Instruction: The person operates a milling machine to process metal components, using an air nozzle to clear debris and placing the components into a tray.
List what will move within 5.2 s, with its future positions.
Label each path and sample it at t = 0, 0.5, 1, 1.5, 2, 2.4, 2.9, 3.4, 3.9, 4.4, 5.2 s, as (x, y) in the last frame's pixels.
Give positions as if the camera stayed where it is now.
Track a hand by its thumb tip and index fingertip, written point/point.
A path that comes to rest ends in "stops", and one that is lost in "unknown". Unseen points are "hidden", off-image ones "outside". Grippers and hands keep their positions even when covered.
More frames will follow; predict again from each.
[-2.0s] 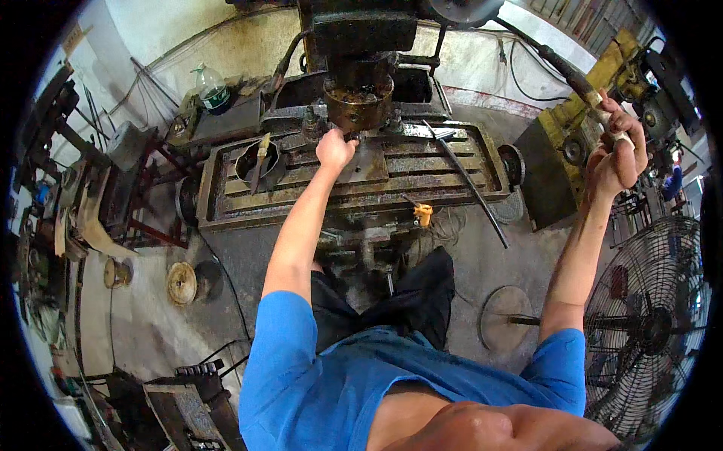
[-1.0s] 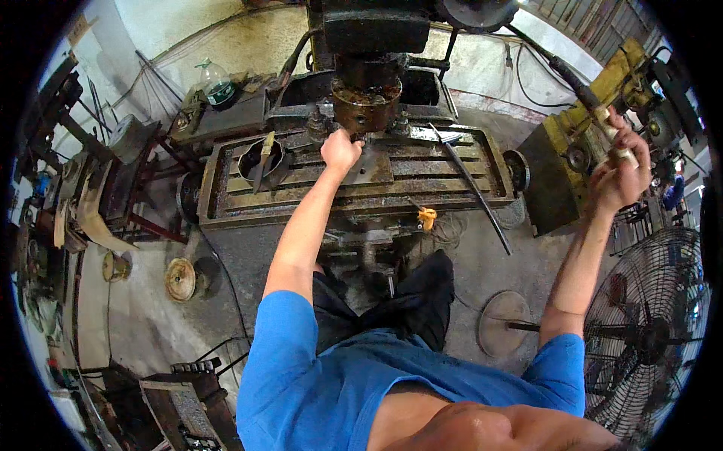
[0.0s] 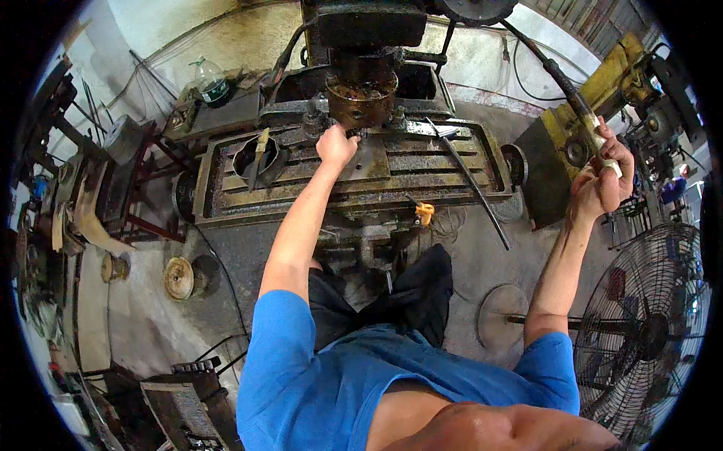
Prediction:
long feed lever with taped handle: (566, 87) (571, 92) (558, 96) (557, 100) (550, 87) (588, 81) (594, 68) hidden hidden hidden hidden
orange air blow gun: (424, 212) (424, 212) (424, 212) (424, 212) (424, 212) (424, 212) (424, 212) (424, 212) (423, 205) (404, 191) (368, 187)
small square metal nut: hidden hidden hidden hidden hidden hidden hidden hidden (126, 351) (151, 314) (183, 303)
left hand: (358, 140)/(343, 142) (353, 137)/(342, 135) (277, 197)/(275, 182) (159, 372)/(151, 365) (203, 444)/(199, 446) (185, 419)/(185, 424) (191, 419)/(192, 425) (176, 407)/(179, 408) (121, 357)/(125, 349) (145, 319)/(149, 309) (173, 297)/(180, 293)
right hand: (609, 164)/(609, 148) (606, 167)/(607, 146) (585, 176)/(587, 156) (580, 164)/(579, 146) (580, 147)/(579, 136) (614, 121)/(613, 105) (648, 107)/(639, 98) (672, 117)/(678, 101) (415, 219)/(416, 217) (417, 217)/(420, 201) (385, 214)/(393, 206)

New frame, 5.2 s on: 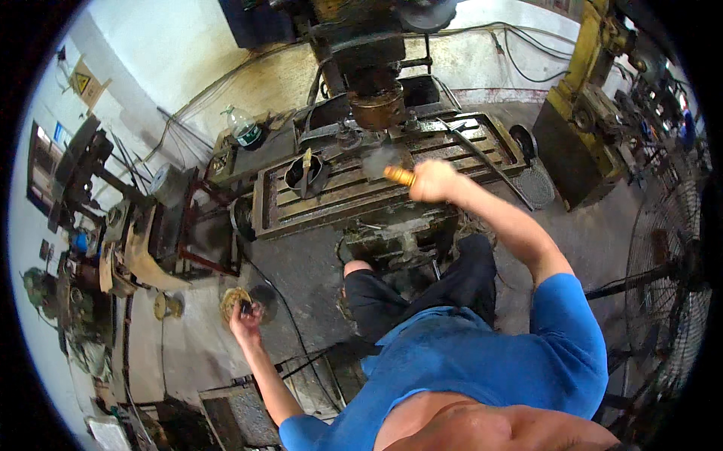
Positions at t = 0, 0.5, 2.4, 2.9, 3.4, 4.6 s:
long feed lever with taped handle: hidden outside (528, 39) (521, 52) (523, 52) (518, 58)
orange air blow gun: (399, 176) (392, 247) (453, 197) stops
wooden-handled oil brush: (305, 170) (305, 170) (305, 170) (305, 170) (310, 160) (371, 147)
small square metal nut: (246, 308) (329, 241) (379, 145) (379, 144) hidden hidden
left hand: (236, 303)/(243, 299) (329, 217)/(328, 227) (386, 149)/(373, 151) (385, 148)/(372, 153) (331, 161)/(316, 148) (365, 150)/(363, 149)
right hand: (417, 196)/(423, 190) (424, 252)/(425, 241) (601, 81)/(585, 65) (577, 103)/(571, 97) (580, 107)/(572, 93) (569, 115)/(565, 101)

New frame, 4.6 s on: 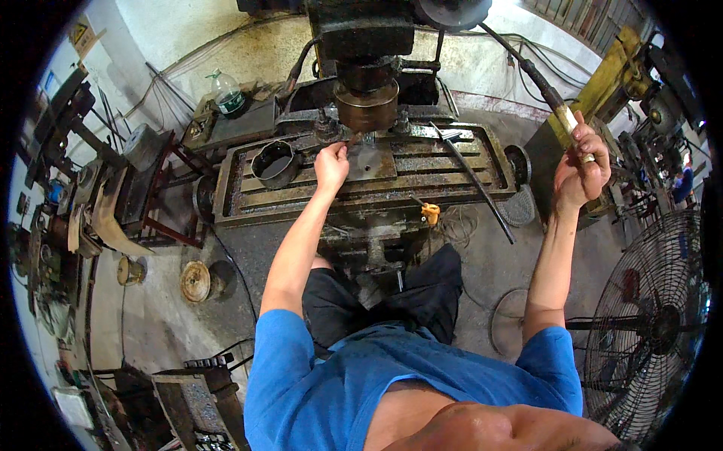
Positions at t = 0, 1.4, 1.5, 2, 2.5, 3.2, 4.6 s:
long feed lever with taped handle: (541, 83) (552, 96) (549, 91) (557, 62) (569, 21) (576, 11) (576, 11)
orange air blow gun: (430, 212) (430, 212) (430, 212) (430, 212) (430, 212) (432, 212) (361, 257)
wooden-handled oil brush: (351, 143) (360, 153) (363, 152) (368, 144) (353, 143) (279, 157) (280, 160)
left hand: (344, 146)/(343, 144) (343, 164)/(344, 160) (346, 163)/(346, 159) (352, 152)/(352, 149) (341, 151)/(339, 147) (280, 177)/(270, 173) (244, 283)/(244, 278)
right hand: (583, 165)/(583, 149) (582, 170)/(574, 154) (583, 164)/(579, 148) (619, 120)/(612, 106) (638, 38)/(630, 26) (433, 223)/(433, 221) (397, 267)/(399, 256)

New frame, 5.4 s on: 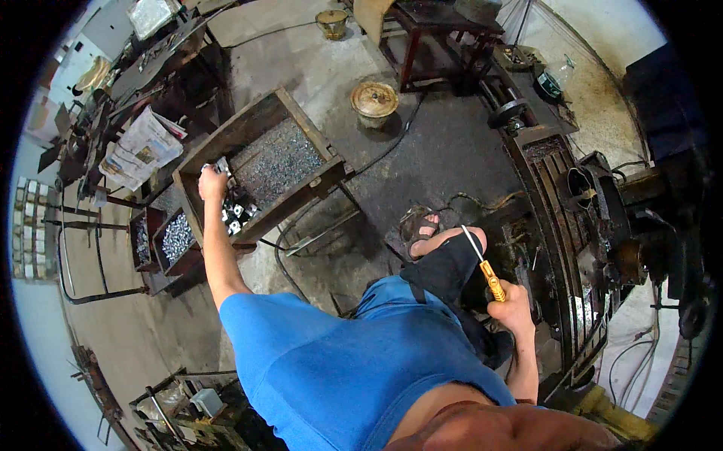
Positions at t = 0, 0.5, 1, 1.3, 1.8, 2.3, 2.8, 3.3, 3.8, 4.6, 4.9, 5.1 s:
orange air blow gun: (493, 282) (487, 280) (487, 280) (481, 265) (501, 251) (584, 311) (553, 327) stops
small square metal nut: hidden hidden hidden (325, 106) (468, 175) (588, 252) (584, 261) (592, 262) (595, 259) stops
left hand: (224, 171)/(215, 165) (231, 169)/(230, 166) (234, 160)/(228, 154) (335, 109)/(335, 105) (485, 162)/(473, 168) (589, 259)/(587, 248) (581, 262)/(586, 257) (588, 264)/(593, 258) (591, 260)/(593, 253) (590, 258)/(589, 247) stops
right hand: (495, 304)/(499, 293) (489, 302)/(491, 284) (490, 303)/(493, 290) (485, 291)/(487, 274) (502, 281)/(503, 274) (571, 327)/(568, 328) (547, 335)/(545, 335) (557, 366)/(564, 357) (573, 380)/(580, 367) unknown

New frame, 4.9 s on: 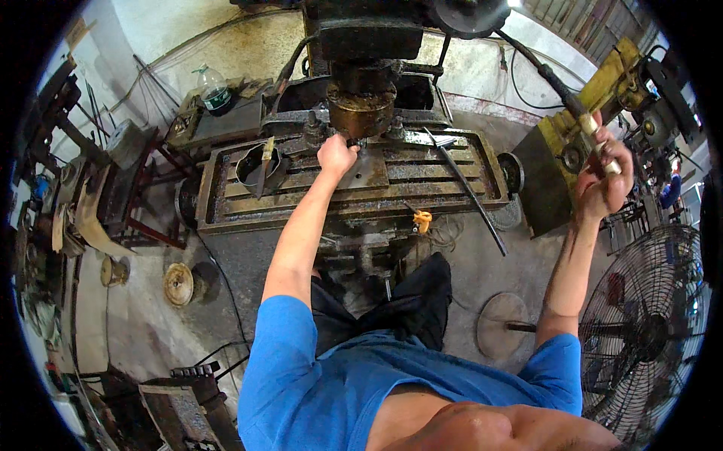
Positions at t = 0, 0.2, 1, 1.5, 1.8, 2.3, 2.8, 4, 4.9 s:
long feed lever with taped handle: (560, 89) (558, 94) (550, 96) (536, 89) (551, 89) (564, 100) (563, 86) (600, 37) (600, 37)
orange air blow gun: (421, 220) (421, 220) (421, 220) (421, 220) (421, 220) (421, 220) (421, 220) (448, 214) (392, 170)
small square metal nut: hidden hidden hidden hidden outside (164, 403) (140, 329) (181, 317) (208, 296)
left hand: (357, 149)/(343, 149) (360, 150)/(345, 151) (168, 350)/(162, 342) outside outside (192, 447)/(188, 449) (130, 329)/(137, 325) (174, 313)/(179, 311) (197, 290)/(205, 291)
right hand: (617, 173)/(605, 153) (606, 179)/(602, 162) (580, 151)/(577, 131) (567, 149)/(574, 131) (571, 143)/(584, 131) (601, 152)/(598, 135) (614, 145)/(607, 121) (438, 234)/(436, 210) (404, 188)/(414, 184)

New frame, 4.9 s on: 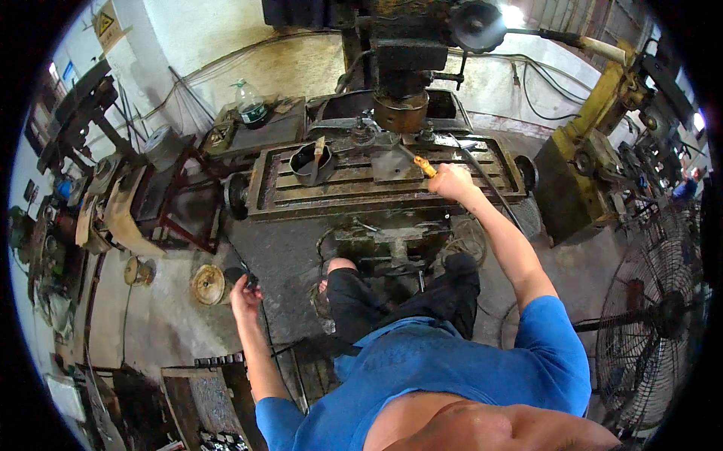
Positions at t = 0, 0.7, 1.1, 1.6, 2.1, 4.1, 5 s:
long feed lever with taped handle: (565, 39) (565, 39) (565, 39) (565, 39) (565, 39) (543, 87) (540, 98)
orange air blow gun: (425, 167) (347, 277) (430, 179) (452, 208) stops
wooden-handled oil brush: (316, 159) (316, 159) (316, 159) (316, 159) (316, 159) (362, 151) (389, 155)
small square metal nut: (251, 283) (292, 266) (376, 168) (388, 160) (391, 148) hidden hidden
left hand: (241, 276)/(248, 278) (286, 257)/(288, 262) (383, 171)/(371, 170) (389, 166)/(385, 159) (393, 155)/(386, 149) (348, 160)/(350, 158) (378, 161)/(379, 159)
right hand: (435, 180)/(443, 179) (376, 286)/(377, 277) (442, 192)/(447, 191) (456, 218)/(454, 214) (490, 212)/(484, 198) (590, 145)/(584, 126) (575, 158)/(572, 144)

